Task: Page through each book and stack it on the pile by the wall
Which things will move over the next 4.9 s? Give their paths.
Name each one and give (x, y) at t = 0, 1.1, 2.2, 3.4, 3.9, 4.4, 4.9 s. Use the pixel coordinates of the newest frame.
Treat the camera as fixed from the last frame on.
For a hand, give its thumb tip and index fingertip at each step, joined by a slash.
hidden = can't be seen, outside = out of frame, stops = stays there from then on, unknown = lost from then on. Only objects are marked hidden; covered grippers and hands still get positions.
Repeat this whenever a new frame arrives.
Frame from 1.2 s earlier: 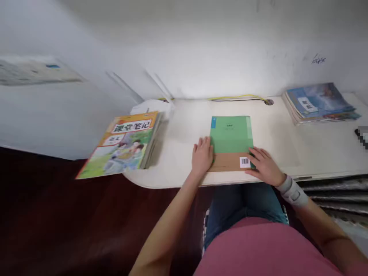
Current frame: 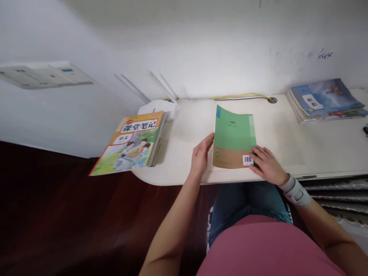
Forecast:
green biology textbook with monkeys on the cover: (234, 140) (237, 141) (243, 141) stops
right hand: (250, 165)/(248, 154) (259, 163)/(256, 159) (284, 152)/(282, 144) (278, 155)/(276, 149) (279, 154)/(276, 148) (279, 154)/(276, 148) (285, 152)/(286, 142)

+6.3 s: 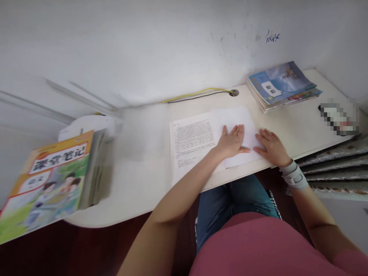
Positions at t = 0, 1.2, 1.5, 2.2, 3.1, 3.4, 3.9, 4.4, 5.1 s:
green biology textbook with monkeys on the cover: (212, 143) (214, 141) (214, 141) (215, 140) (219, 140) (221, 139) (217, 141) (213, 140) (239, 138)
clear plastic book cover: (217, 142) (217, 141) (217, 141) (217, 141) (214, 143) (212, 145) (211, 148) stops
right hand: (255, 147)/(255, 136) (254, 147)/(256, 136) (255, 147)/(256, 135) (255, 147)/(256, 135) (258, 146)/(256, 135) (258, 143)/(257, 134) (221, 170)/(220, 157) (233, 167)/(228, 154) (265, 144)/(265, 135)

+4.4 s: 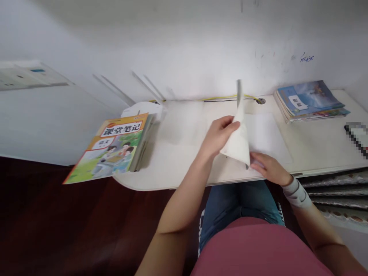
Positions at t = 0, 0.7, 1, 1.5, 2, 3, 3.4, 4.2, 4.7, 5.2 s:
green biology textbook with monkeys on the cover: (241, 136) (260, 141) (261, 141) (259, 140) (259, 142) (250, 145) (255, 145) stops
clear plastic book cover: (239, 141) (239, 141) (239, 141) (239, 141) (244, 143) (237, 147) (238, 147) (241, 148) stops
left hand: (238, 125)/(238, 128) (247, 163)/(239, 149) (253, 171)/(240, 148) (254, 170)/(241, 148) (231, 163)/(223, 147) (222, 163)/(211, 149) (223, 163)/(212, 149) (222, 164)/(213, 149) stops
right hand: (253, 164)/(249, 153) (285, 151)/(285, 144) (286, 150)/(284, 143) (284, 156)/(278, 143) (244, 168)/(238, 158) (226, 134)/(226, 124) (227, 125)/(230, 116) (225, 128)/(230, 121) (223, 128)/(230, 122) (223, 130)/(226, 125)

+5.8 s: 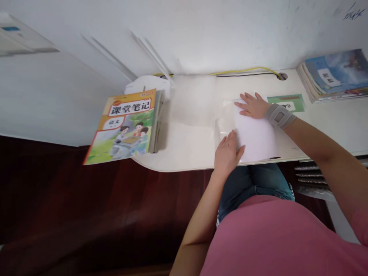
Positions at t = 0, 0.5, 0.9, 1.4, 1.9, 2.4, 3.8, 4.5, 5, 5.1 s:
green biology textbook with monkeys on the cover: (271, 128) (270, 128) (271, 127) (270, 128) (268, 129) (266, 129) (264, 129) (264, 134) (262, 135) (261, 136)
clear plastic book cover: (262, 129) (262, 128) (265, 129) (265, 129) (265, 129) (265, 129) (263, 130) (254, 138) (262, 135) (261, 136)
left hand: (242, 146)/(236, 130) (242, 146)/(235, 131) (239, 145)/(234, 130) (275, 161)/(275, 141) (271, 159)/(273, 145) (277, 161)/(273, 142) (254, 150)/(249, 135) (263, 141)/(263, 145) (250, 138)/(241, 123) (246, 138)/(236, 124)
right hand: (240, 113)/(234, 104) (236, 116)/(231, 106) (259, 112)/(257, 97) (258, 120)/(255, 104) (257, 126)/(252, 109) (257, 124)/(254, 104) (248, 131)/(249, 114) (271, 168)/(265, 142) (292, 131)/(298, 114) (281, 136)/(284, 118)

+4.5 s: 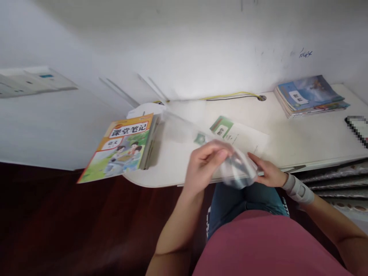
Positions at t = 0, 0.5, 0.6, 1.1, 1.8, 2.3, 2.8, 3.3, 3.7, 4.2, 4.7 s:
green biology textbook with monkeys on the cover: (239, 147) (245, 149) (245, 149) (248, 148) (247, 147) (248, 143) (248, 145) (250, 139) (248, 140) (250, 140) (250, 142)
clear plastic book cover: (230, 152) (245, 149) (245, 149) (248, 146) (247, 145) (248, 143) (248, 145) (250, 139) (248, 140) (250, 140) (250, 142)
left hand: (226, 153)/(230, 157) (234, 152)/(227, 139) (232, 153)/(223, 141) (215, 138)/(208, 131) (212, 131)/(211, 132) (216, 127)/(215, 125) (249, 131)/(238, 124) (249, 127)/(240, 121) (241, 129)/(238, 122) (245, 129)/(241, 121) (237, 129)/(231, 122)
right hand: (252, 180)/(246, 156) (271, 144)/(276, 129) (262, 148)/(263, 133) (267, 122)/(269, 128) (263, 117)/(262, 118) (266, 117)/(266, 116) (267, 117)/(267, 116) (269, 113)/(267, 112) (245, 129)/(246, 123) (259, 123)/(259, 118) (262, 125)/(262, 119)

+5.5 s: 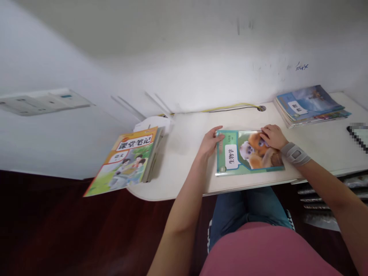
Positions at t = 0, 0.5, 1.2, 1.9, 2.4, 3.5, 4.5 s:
green biology textbook with monkeys on the cover: (248, 151) (248, 152) (251, 153) (250, 151) (246, 151) (251, 146) (306, 99)
clear plastic book cover: (248, 150) (248, 150) (251, 153) (250, 151) (246, 151) (251, 146) (306, 99)
left hand: (225, 136)/(222, 128) (222, 135)/(219, 137) (237, 137)/(235, 131) (249, 140)/(249, 132) (226, 141)/(222, 135) (226, 163)/(221, 159) (291, 109)/(289, 107)
right hand: (261, 135)/(260, 131) (269, 131)/(270, 129) (265, 130)/(271, 134) (255, 143)/(255, 133) (254, 143)/(256, 133) (275, 137)/(274, 128) (287, 149)/(284, 146)

